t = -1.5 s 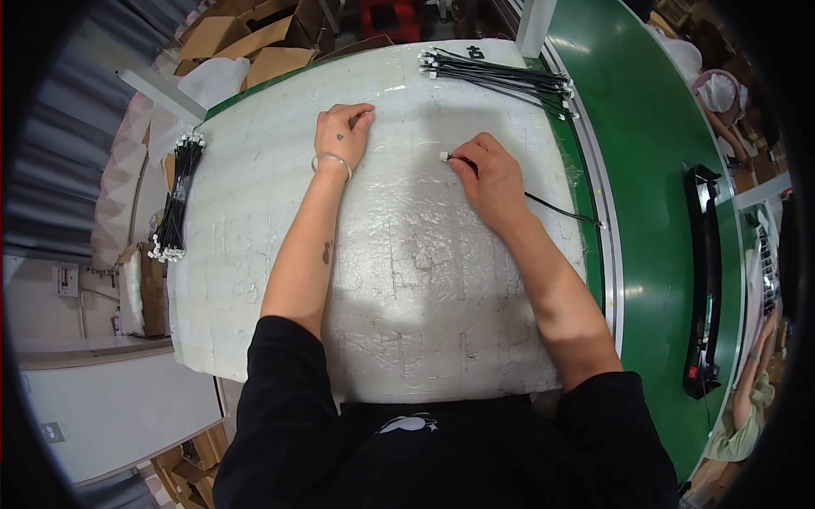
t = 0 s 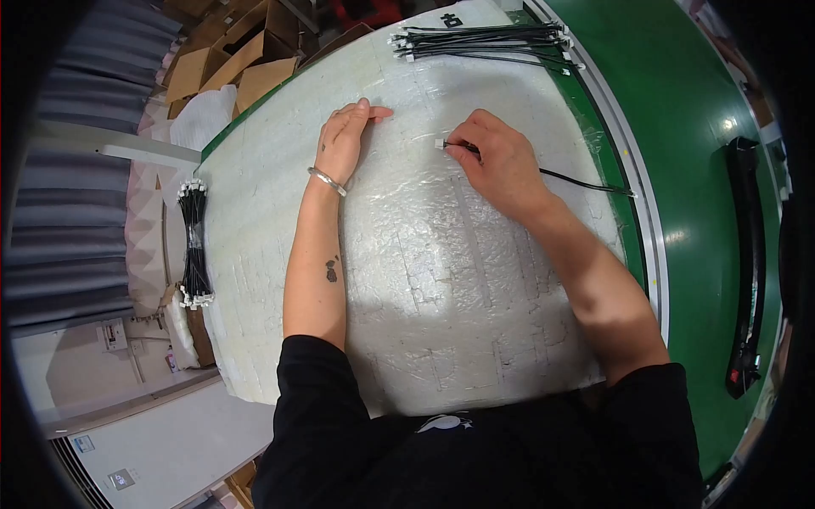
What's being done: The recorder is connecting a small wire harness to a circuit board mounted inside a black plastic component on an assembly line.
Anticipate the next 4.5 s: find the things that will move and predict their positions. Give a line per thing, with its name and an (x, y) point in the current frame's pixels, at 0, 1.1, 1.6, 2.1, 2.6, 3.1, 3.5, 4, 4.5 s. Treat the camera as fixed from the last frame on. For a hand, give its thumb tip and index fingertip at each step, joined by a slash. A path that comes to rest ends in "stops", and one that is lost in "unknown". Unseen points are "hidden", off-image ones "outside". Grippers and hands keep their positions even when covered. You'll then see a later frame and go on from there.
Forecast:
black wire harness with white connectors: (541, 171) (539, 174) (540, 179) (538, 176) (546, 190) (648, 47) (622, 44) (663, 110) (697, 357)
black plastic housing with circuit board: hidden hidden hidden hidden (667, 11) (664, 8) (650, 15) (704, 101) (395, 335)
left hand: (368, 104)/(387, 113) (363, 115)/(361, 111) (370, 111)/(368, 109) (332, 97)/(345, 94) (349, 100)/(347, 104) (510, 162)/(506, 104) (502, 171)/(490, 114) (445, 122)/(422, 77) (448, 328)/(431, 315)
right hand: (455, 147)/(457, 143) (453, 151)/(457, 147) (457, 149)/(458, 145) (456, 143)/(457, 140) (444, 161)/(448, 155) (582, 7)/(587, 7) (558, 5)/(575, 3) (691, 226)/(727, 236) (623, 298)/(617, 285)

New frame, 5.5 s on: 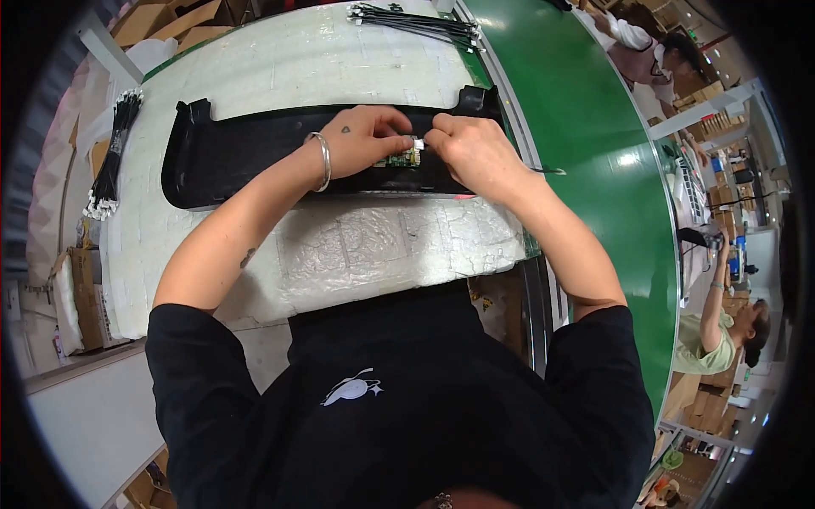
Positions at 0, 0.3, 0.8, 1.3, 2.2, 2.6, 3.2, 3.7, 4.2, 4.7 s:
black wire harness with white connectors: (497, 158) (522, 163) (522, 157) (570, 163) (653, 208) stops
black plastic housing with circuit board: (325, 153) (332, 155) (339, 149) (409, 117) (618, 130) stops
black wire harness with white connectors: hidden hidden hidden hidden hidden hidden (447, 39) (415, 99) stops
left hand: (409, 143)/(407, 128) (348, 169)/(371, 97) (346, 170)/(369, 97) (403, 160)/(438, 94) (444, 145)/(437, 109) (451, 148)/(446, 111) (376, 53)/(388, 62) (339, 62)/(347, 68) stops
right hand: (437, 150)/(438, 144) (438, 160)/(438, 156) (433, 155)/(431, 150) (481, 190)/(499, 185) (489, 64)/(489, 46) (392, 22)/(392, 17) (410, 48)/(398, 38) (357, 84)/(365, 62) (353, 78)/(362, 78) (357, 74)/(360, 76)

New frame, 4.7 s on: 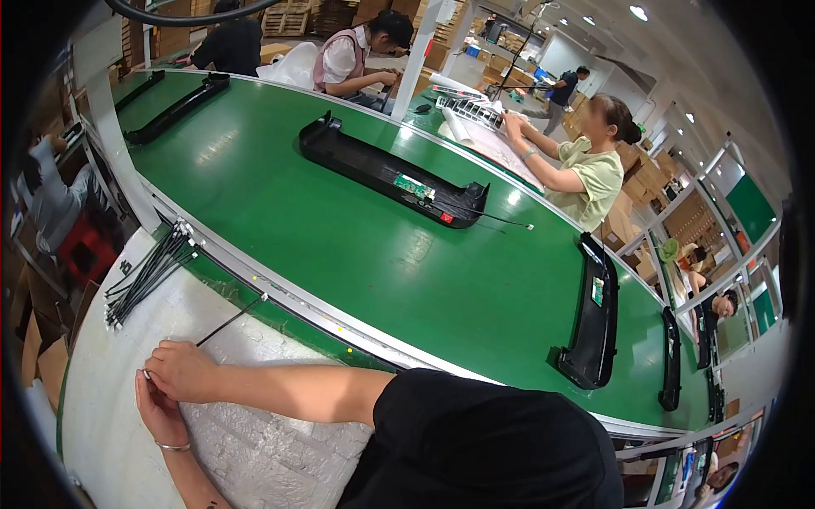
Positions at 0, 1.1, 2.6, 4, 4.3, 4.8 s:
black wire harness with white connectors: (204, 340) (212, 346) (212, 344) hidden hidden (277, 330)
black plastic housing with circuit board: hidden hidden hidden (262, 150) (196, 284) (212, 493)
left hand: (139, 373)/(148, 372) (151, 377)/(158, 372) (146, 377)/(160, 369) (180, 333)/(187, 327) (144, 352)/(150, 349) (277, 500)/(247, 488)
right hand: (156, 376)/(159, 373) (162, 373)/(164, 371) (163, 378)/(167, 373) (252, 171)/(261, 150) (388, 300)/(393, 273) (279, 395)/(268, 363)

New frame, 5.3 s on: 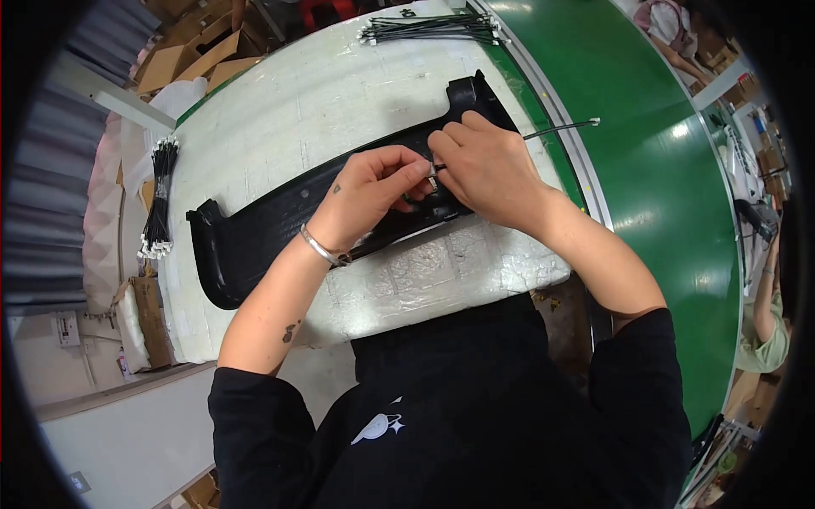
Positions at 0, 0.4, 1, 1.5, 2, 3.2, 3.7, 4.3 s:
black wire harness with white connectors: (523, 137) (520, 147) (526, 135) (525, 140) (566, 146) hidden hidden (727, 309)
black plastic housing with circuit board: (357, 197) (357, 197) (366, 193) (360, 198) (393, 181) (711, 203) stops
left hand: (423, 164)/(431, 176) (417, 158)/(418, 173) (388, 215)/(388, 152) (388, 215)/(380, 142) (507, 327)/(594, 301) (633, 451)/(641, 401) (701, 397)/(700, 367) (406, 114)/(395, 91)
right hand: (446, 168)/(450, 155) (441, 167)/(441, 162) (453, 177)/(456, 173) (450, 184)/(448, 176) (514, 220)/(521, 215) (608, 108)/(612, 82) (459, 62)/(450, 44) (402, 29)/(406, 24)

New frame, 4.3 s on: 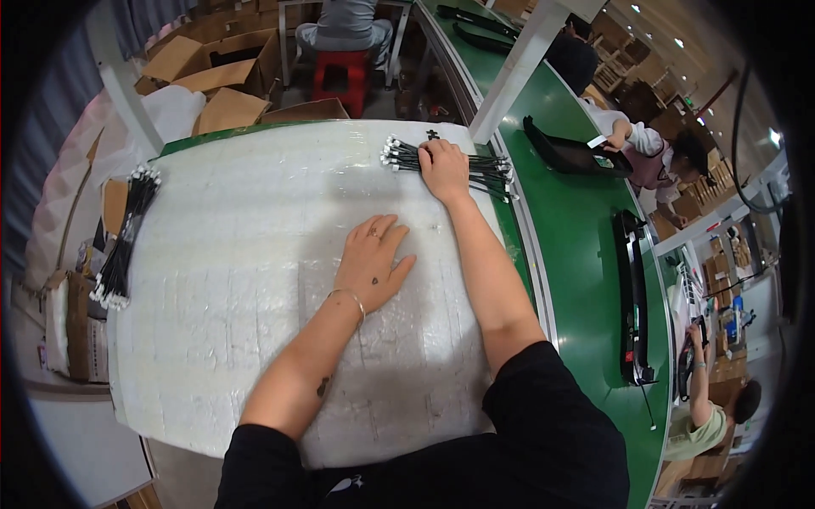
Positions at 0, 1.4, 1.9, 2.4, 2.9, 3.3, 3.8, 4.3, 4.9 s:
black wire harness with white connectors: (448, 162) (473, 239) (443, 265) (418, 270) (435, 278) stops
left hand: (409, 257)/(404, 227) (381, 215)/(378, 220) (363, 230)/(358, 247) (360, 229)/(360, 237) (353, 246)/(352, 238) (364, 261)/(363, 252) (365, 259)/(366, 257) (368, 267)/(366, 259) (364, 260)/(361, 262)
right hand: (423, 149)/(427, 143) (418, 239)/(414, 224) (393, 257)/(400, 253) (367, 261)/(370, 257) (377, 271)/(384, 273) (367, 273)/(375, 273) (363, 277)/(372, 274) (366, 276)/(371, 273) (371, 275)/(379, 276)

